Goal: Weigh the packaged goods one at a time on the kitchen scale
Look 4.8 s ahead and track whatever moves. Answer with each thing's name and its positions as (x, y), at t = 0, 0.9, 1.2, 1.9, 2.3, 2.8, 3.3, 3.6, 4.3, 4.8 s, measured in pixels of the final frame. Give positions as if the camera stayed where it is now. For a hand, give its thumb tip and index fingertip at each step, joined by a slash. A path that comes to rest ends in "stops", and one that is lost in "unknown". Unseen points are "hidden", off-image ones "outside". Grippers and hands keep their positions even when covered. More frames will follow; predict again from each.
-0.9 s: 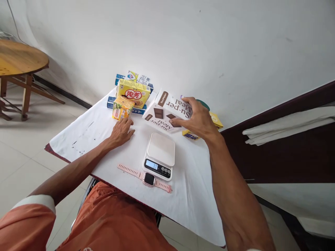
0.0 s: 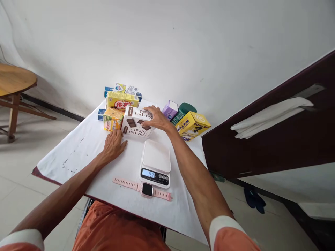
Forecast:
yellow WATER box: (192, 126) (191, 127) (193, 129) (169, 144) (176, 142) (174, 141) (118, 129) (113, 127) stops
left hand: (124, 141)/(123, 137) (128, 145)/(128, 140) (128, 146)/(129, 141) (129, 146)/(130, 140) (180, 159)/(158, 122) (174, 151)/(161, 120) (120, 137)/(102, 115) (117, 137)/(94, 110) (108, 138)/(87, 116) (115, 142)/(89, 117)
right hand: (142, 125)/(141, 111) (188, 123)/(206, 121) (194, 131)/(208, 120) (194, 148)/(196, 130) (191, 144)/(184, 147) (179, 147)/(177, 150) (179, 147)/(177, 150) (178, 136)/(177, 137) (161, 103)/(170, 102) (164, 113)/(173, 106)

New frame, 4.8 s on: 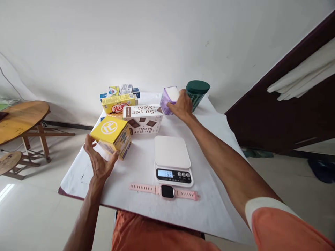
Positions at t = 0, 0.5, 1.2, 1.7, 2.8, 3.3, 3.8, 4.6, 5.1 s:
purple tissue pack: (170, 100) (187, 141) (178, 146) (138, 140) stops
green canister: (196, 94) (196, 94) (196, 94) (196, 94) (191, 101) (194, 126) (181, 141) (188, 138) (121, 173)
left hand: (121, 152)/(89, 134) (120, 154)/(89, 134) (109, 153)/(88, 135) (105, 152)/(89, 136) (106, 148)/(89, 133) (113, 163)/(91, 141) (162, 178)/(156, 158) (203, 154)/(168, 122) (138, 184)/(103, 161)
right hand: (169, 104)/(178, 93) (188, 150)/(195, 133) (176, 151)/(183, 128) (132, 142)/(142, 131) (185, 97)/(201, 85) (187, 128)/(198, 102) (174, 150)/(184, 115) (202, 141)/(197, 147) (197, 141)/(194, 147)

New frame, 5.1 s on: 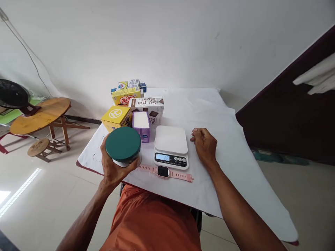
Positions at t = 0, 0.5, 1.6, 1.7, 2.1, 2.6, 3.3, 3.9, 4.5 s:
purple tissue pack: (141, 126) (141, 126) (141, 124) (140, 123) (159, 118) (176, 129) (183, 128) (196, 92) (186, 93)
green canister: (124, 147) (124, 140) (126, 142) (125, 141) (125, 141) (127, 140) (133, 137) stops
left hand: (136, 158)/(109, 135) (137, 150)/(111, 132) (135, 157)/(122, 142) (135, 157)/(122, 142) (136, 156)/(122, 141) (137, 156)/(124, 141) (142, 152)/(129, 144) (142, 153)/(129, 142) (142, 153)/(130, 145)
right hand: (194, 129)/(193, 135) (192, 129)/(192, 133) (138, 133)/(134, 112) (137, 133)/(133, 112) (154, 126)/(158, 99) (170, 138)/(183, 110) (178, 132)/(195, 123) (196, 93)/(206, 83) (174, 97)/(188, 78)

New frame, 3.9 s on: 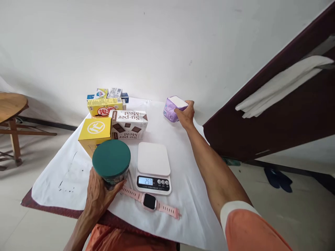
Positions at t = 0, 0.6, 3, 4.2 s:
white and brown Super Meal box: (129, 125) (129, 125) hidden (163, 102)
right hand: (176, 110)/(183, 102) (157, 113)/(169, 96) unknown

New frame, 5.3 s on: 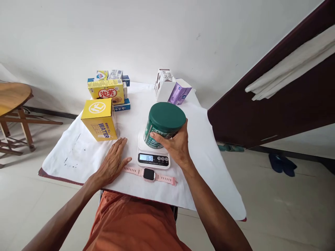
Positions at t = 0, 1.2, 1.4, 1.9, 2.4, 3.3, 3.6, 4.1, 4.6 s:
yellow WATER box: (100, 119) (100, 119) (100, 119) (100, 119) (100, 119) (102, 120) (151, 122) (171, 126) (165, 124)
green canister: (164, 125) (201, 101) (211, 94) (198, 82) stops
left hand: (130, 158)/(128, 141) (139, 133)/(139, 129) (141, 133)/(140, 129) (140, 137)/(138, 129) (143, 135)/(141, 127) (108, 122)/(77, 105) (148, 127)/(129, 99) (175, 142)/(154, 100) (171, 132)/(154, 104)
right hand: (151, 134)/(171, 115) (183, 113)/(201, 103) (195, 101)/(215, 97) (188, 90)/(201, 87) unknown

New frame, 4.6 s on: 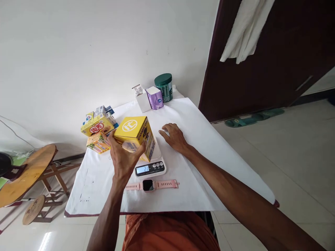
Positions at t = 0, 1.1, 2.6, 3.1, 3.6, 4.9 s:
yellow WATER box: (136, 138) (161, 103) stops
orange snack packet: (98, 143) (98, 143) (139, 143) (140, 142) (142, 114) (147, 111)
left hand: (143, 142)/(119, 128) (169, 109)/(144, 98) (147, 150)/(131, 138) (147, 149)/(129, 135) (145, 117)/(136, 107) (100, 134)/(93, 122)
right hand: (160, 131)/(161, 132) (171, 127)/(172, 128) (171, 127)/(172, 129) (171, 127)/(172, 129) (171, 126)/(172, 128) (169, 129)/(171, 130)

